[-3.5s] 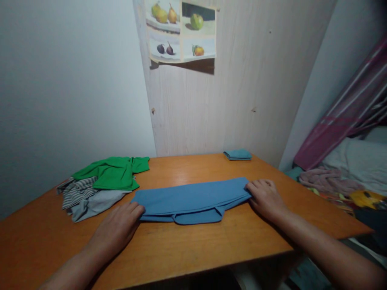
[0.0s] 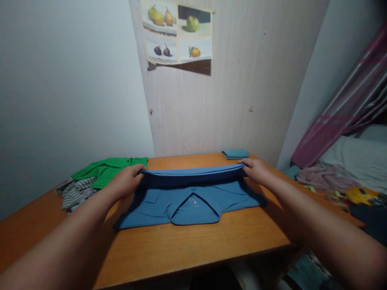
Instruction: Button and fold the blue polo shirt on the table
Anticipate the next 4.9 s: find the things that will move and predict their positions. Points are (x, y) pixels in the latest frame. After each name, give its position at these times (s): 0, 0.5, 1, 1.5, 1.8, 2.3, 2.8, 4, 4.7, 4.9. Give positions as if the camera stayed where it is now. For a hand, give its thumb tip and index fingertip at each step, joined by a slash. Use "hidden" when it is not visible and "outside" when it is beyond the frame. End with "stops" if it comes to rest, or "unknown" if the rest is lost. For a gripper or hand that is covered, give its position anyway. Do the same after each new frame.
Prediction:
blue polo shirt: (193, 196) (193, 202) stops
left hand: (144, 175)/(147, 175) (139, 208)/(145, 209) (134, 222)/(139, 220) (155, 202)/(154, 205) (180, 190)/(180, 186) (182, 206)/(179, 193) (183, 205)/(179, 192) stops
right hand: (244, 167)/(237, 164) (255, 189)/(246, 183) (259, 200)/(248, 192) (266, 190)/(257, 187) (237, 173)/(232, 172) (225, 191)/(232, 182) (226, 189)/(233, 180) (227, 191)/(234, 182) (199, 197)/(204, 187) (199, 197)/(204, 187)

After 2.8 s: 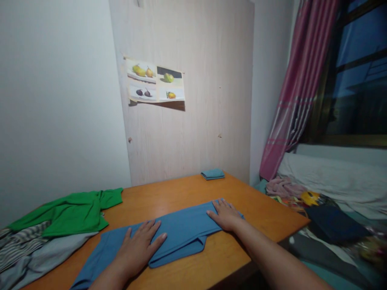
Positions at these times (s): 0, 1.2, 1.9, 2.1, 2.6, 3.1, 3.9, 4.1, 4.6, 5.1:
blue polo shirt: (177, 231) (177, 231) (177, 231) (177, 231) (177, 231) (177, 231) (177, 231) (184, 232) stops
right hand: (207, 212)/(214, 201) (209, 213)/(214, 203) (181, 225)/(187, 213) (181, 224)/(187, 213) (163, 235)/(169, 220) (161, 238)/(166, 222) unknown

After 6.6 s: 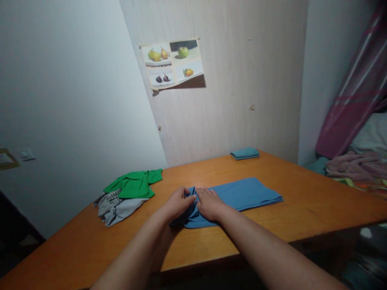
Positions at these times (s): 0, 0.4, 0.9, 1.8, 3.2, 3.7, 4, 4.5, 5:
blue polo shirt: (225, 199) (226, 199) (226, 200) (225, 201) (218, 203) (220, 203) (220, 204) (221, 203) (213, 204)
left hand: (193, 197)/(190, 196) (182, 194)/(187, 193) (192, 202)/(195, 195) (202, 208)/(200, 196) (207, 210)/(200, 195) stops
right hand: (197, 202)/(196, 189) (199, 200)/(197, 188) (200, 200)/(197, 190) (200, 202)/(206, 190) (248, 178)/(251, 180) (260, 189)/(271, 186) (259, 191)/(265, 192) (258, 183)/(261, 183) (235, 183)/(229, 179)

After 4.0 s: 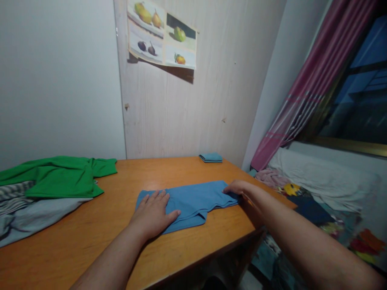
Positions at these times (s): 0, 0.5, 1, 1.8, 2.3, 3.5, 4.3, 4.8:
blue polo shirt: (186, 205) (188, 205) (185, 206) (178, 209) (176, 210) (179, 207) stops
right hand: (224, 193)/(227, 194) (224, 185)/(226, 186) (209, 185)/(203, 180) (185, 200)/(183, 197) (182, 193)/(180, 191) unknown

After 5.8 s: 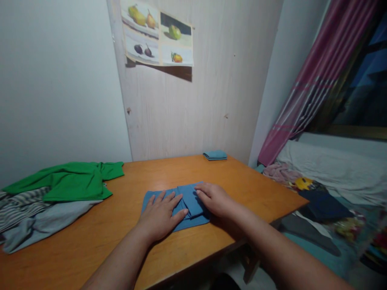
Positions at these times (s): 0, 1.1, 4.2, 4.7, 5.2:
blue polo shirt: (185, 205) (178, 209) (161, 207) (175, 206) (176, 213)
left hand: (186, 212)/(182, 197) (161, 200)/(167, 194) (152, 196)/(152, 185) (154, 208)/(152, 208) (152, 227)/(153, 223)
right hand: (198, 193)/(193, 190) (182, 207)/(180, 193) (164, 211)/(166, 196) (206, 202)/(198, 190) (202, 225)/(196, 214)

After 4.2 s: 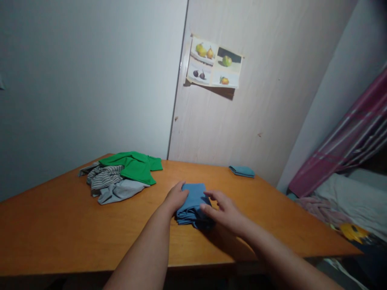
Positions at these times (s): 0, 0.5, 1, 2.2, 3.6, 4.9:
blue polo shirt: (194, 203) (206, 206) (212, 213) (206, 211) (216, 214) (214, 215)
left hand: (186, 192)/(187, 183) (189, 202)/(188, 202) (191, 216)/(189, 214) (194, 204)/(194, 198) (208, 209)/(202, 195) (209, 217)/(203, 197)
right hand: (203, 206)/(203, 195) (236, 211)/(229, 198) (236, 229)/(230, 217) (223, 207)/(217, 205) (239, 196)/(236, 202) (224, 210)/(229, 213)

